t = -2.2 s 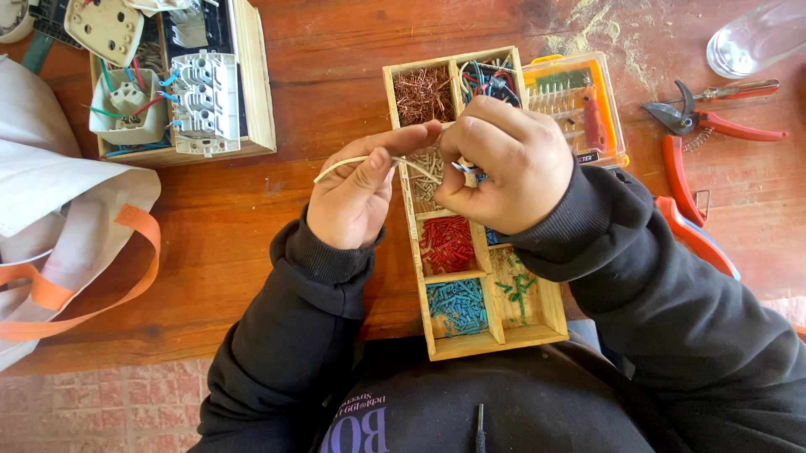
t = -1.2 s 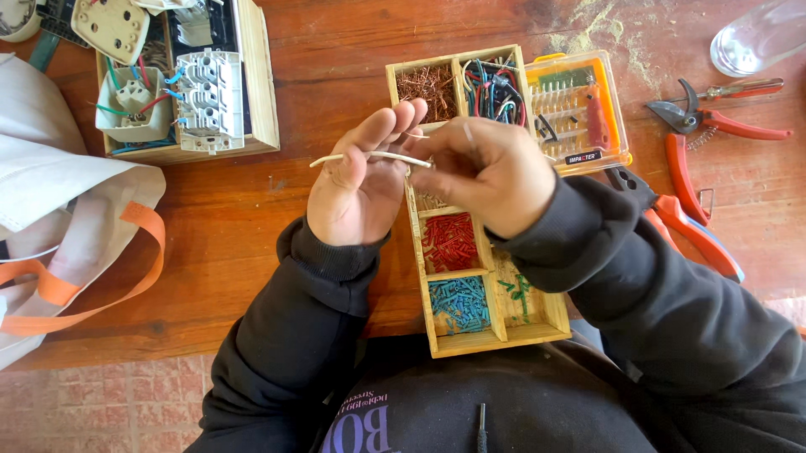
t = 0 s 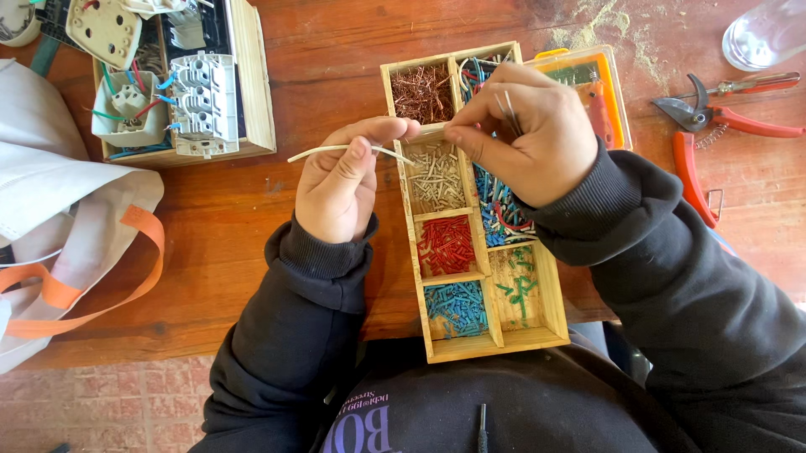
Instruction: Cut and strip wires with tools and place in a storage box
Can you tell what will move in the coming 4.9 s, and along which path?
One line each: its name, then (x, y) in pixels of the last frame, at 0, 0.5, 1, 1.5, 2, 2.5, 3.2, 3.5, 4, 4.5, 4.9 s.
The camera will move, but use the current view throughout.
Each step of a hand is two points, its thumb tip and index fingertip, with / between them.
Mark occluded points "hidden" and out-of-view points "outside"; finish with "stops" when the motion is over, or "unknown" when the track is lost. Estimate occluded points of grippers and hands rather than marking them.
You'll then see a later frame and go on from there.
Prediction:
white insulated wire: (351, 147) (367, 145) (321, 121) (327, 116) (410, 144) (410, 176) (380, 140) (383, 140) (415, 153) (409, 166) (398, 171)
red-handled pruning shears: (705, 131) (705, 131) (705, 131) (705, 131) (705, 131) (705, 131) (705, 131) (747, 123) (499, 227) (480, 219) (489, 218)
thin metal needle tool: (509, 113) (486, 135) (508, 133) (529, 130) (548, 128) (564, 171) (583, 219) stops
left hand: (361, 140)/(398, 124) (354, 139)/(391, 105) (323, 113)/(344, 80) (319, 105)/(359, 79) (410, 151)/(425, 141) (424, 169)/(444, 155) (391, 139)/(411, 128) (359, 154)/(370, 150) (394, 165)/(397, 159) (402, 167)/(407, 168) (395, 166)/(394, 167)
right hand: (448, 127)/(457, 133) (426, 150)/(424, 144) (458, 105)/(487, 110) (431, 99)/(458, 88) (545, 121)/(530, 115) (551, 213)/(550, 201) (667, 184)/(739, 99) (717, 171)/(767, 115) (516, 223)/(473, 239) (500, 206)/(458, 230) (505, 202)/(467, 235)

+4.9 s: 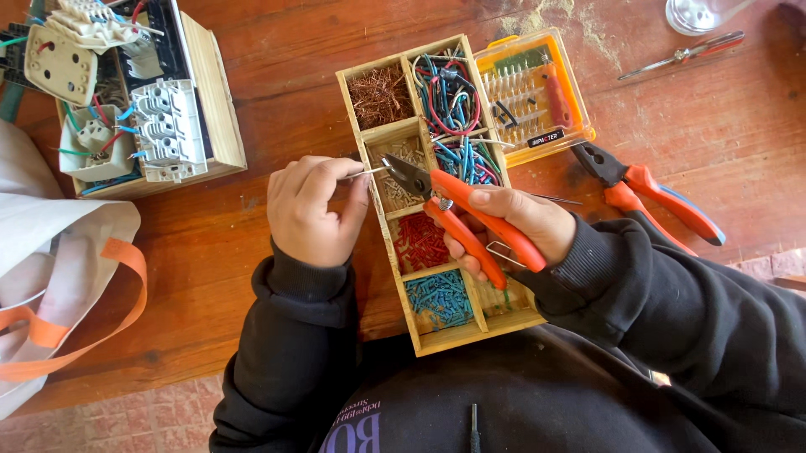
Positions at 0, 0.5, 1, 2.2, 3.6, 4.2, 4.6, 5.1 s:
red-handled pruning shears: (457, 208) (456, 214) (454, 227) (440, 237) (447, 232) (567, 196) (651, 176) (676, 139)
left hand: (362, 169)/(360, 169) (359, 169)/(359, 175) (373, 180)/(368, 189) (365, 190)/(367, 181) (376, 175)/(381, 175) (365, 170)/(389, 167) (371, 173)/(387, 170) (390, 185)/(407, 184)
right hand: (473, 190)/(442, 228) (481, 203)/(445, 229) (476, 217)/(431, 222) (460, 241)/(426, 237) (453, 230)/(433, 228) (652, 207)/(521, 208) (632, 236)/(662, 136) (666, 184)/(695, 115)

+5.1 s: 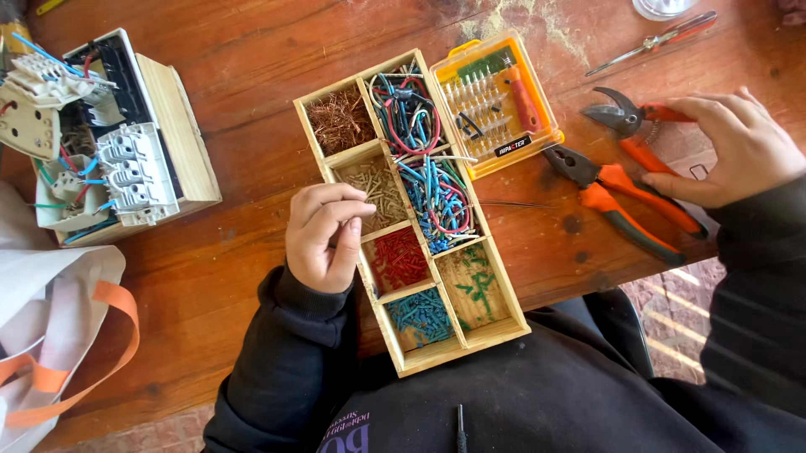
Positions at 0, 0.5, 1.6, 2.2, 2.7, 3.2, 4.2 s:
red insulated wire: hidden hidden (439, 220) (452, 231) (452, 199) (445, 212) (447, 220)
left hand: (353, 216)/(371, 212) (362, 214)/(379, 213) (371, 222)/(384, 218) (374, 223)/(386, 220) (378, 227)/(387, 222) (376, 218)/(389, 219) (449, 219)/(444, 216)
right hand: (644, 178)/(668, 106) (568, 206)/(566, 189) (443, 223)/(445, 223) (460, 237)/(460, 232) (466, 192)/(475, 192) (458, 201)/(462, 204) (473, 242)/(472, 240)

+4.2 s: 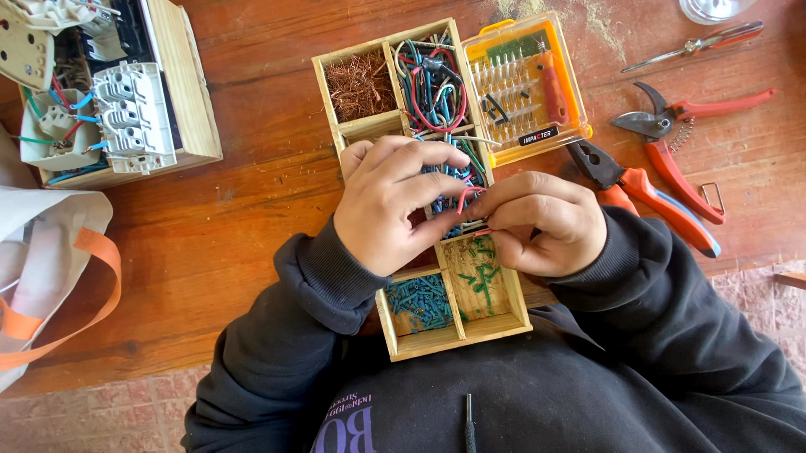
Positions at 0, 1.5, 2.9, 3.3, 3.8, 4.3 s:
red insulated wire: (465, 201) (507, 231) (476, 236) (457, 231) (458, 263) (434, 243)
left hand: (467, 200)/(462, 196) (479, 238)/(473, 188) (437, 251)/(448, 242) (436, 249)/(438, 244) (457, 274)/(462, 270) (420, 244)/(440, 252)
right hand: (489, 227)/(489, 225) (527, 236)/(526, 239) (557, 237)/(535, 231) (515, 224)/(497, 215) (494, 272)/(485, 258) (599, 219)/(647, 153)

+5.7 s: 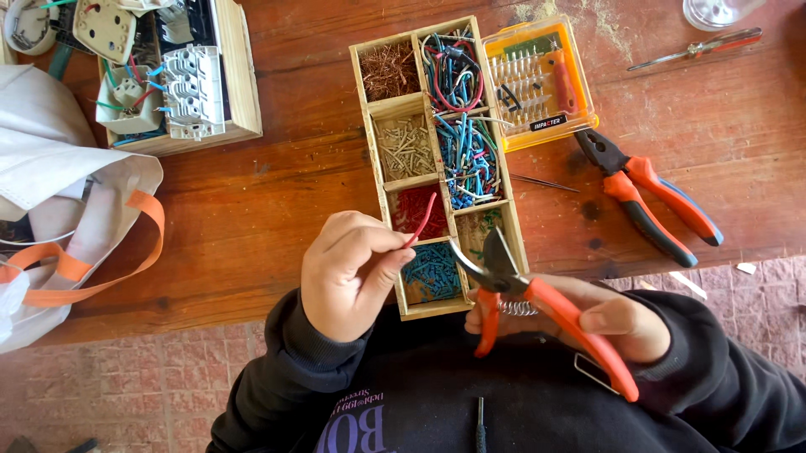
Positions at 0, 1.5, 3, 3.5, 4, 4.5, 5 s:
red-handled pruning shears: (523, 302) (464, 288) (460, 288) (461, 299) (460, 301) (458, 298) (467, 292)
red insulated wire: (422, 223) (419, 238) (427, 234) (434, 241) (432, 245) (433, 244) (433, 251)
left hand: (407, 245)/(405, 248) (402, 253)/(409, 251) (417, 246)/(411, 249) (420, 253)/(417, 255) (421, 258)/(418, 254) (416, 253)/(414, 259) (414, 255)/(427, 270)
right hand: (581, 320)/(478, 302) (471, 341)/(451, 306) (466, 346)/(449, 304) (462, 354)/(434, 282) (465, 355)/(441, 294) (465, 357)/(426, 267) (475, 354)/(466, 279)

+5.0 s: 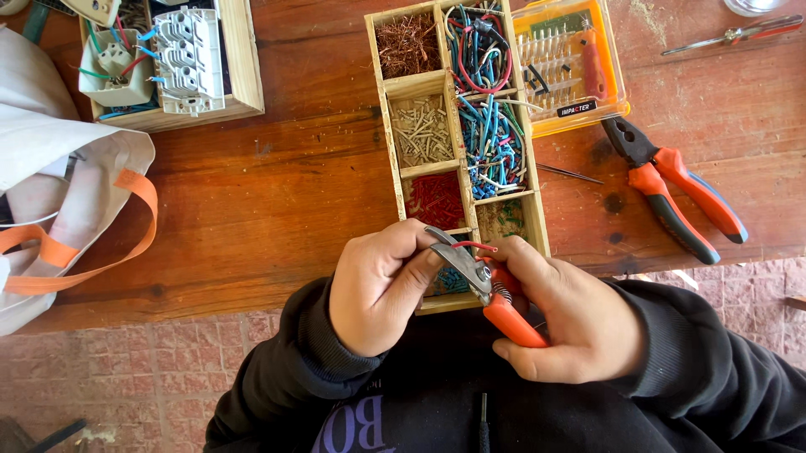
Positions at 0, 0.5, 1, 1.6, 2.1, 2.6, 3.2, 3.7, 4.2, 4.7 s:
red-handled pruning shears: (496, 289) (495, 280) (497, 281) (505, 293) (499, 276) (503, 283) (591, 203) (581, 208) (603, 207) (603, 207)
red insulated wire: (461, 244) (462, 239) (458, 246) (456, 252) (461, 228) (465, 241) (453, 223) (472, 233) (511, 280) (507, 279)
left hand: (442, 249)/(452, 264) (448, 253)/(442, 239) (419, 245)/(442, 243) (445, 268)/(460, 276) (435, 231)/(430, 246) (444, 254)/(445, 254) (436, 234)/(436, 238) (454, 238)/(457, 227) (482, 267)/(497, 277) (497, 271)/(502, 275)
right hand: (497, 352)/(487, 272) (492, 320)/(487, 242) (499, 315)/(492, 240) (513, 329)/(491, 262) (501, 315)/(492, 244) (510, 326)/(492, 244) (570, 255)/(599, 161) (546, 224)/(585, 157) (534, 240)/(542, 290) (517, 267)/(514, 289)

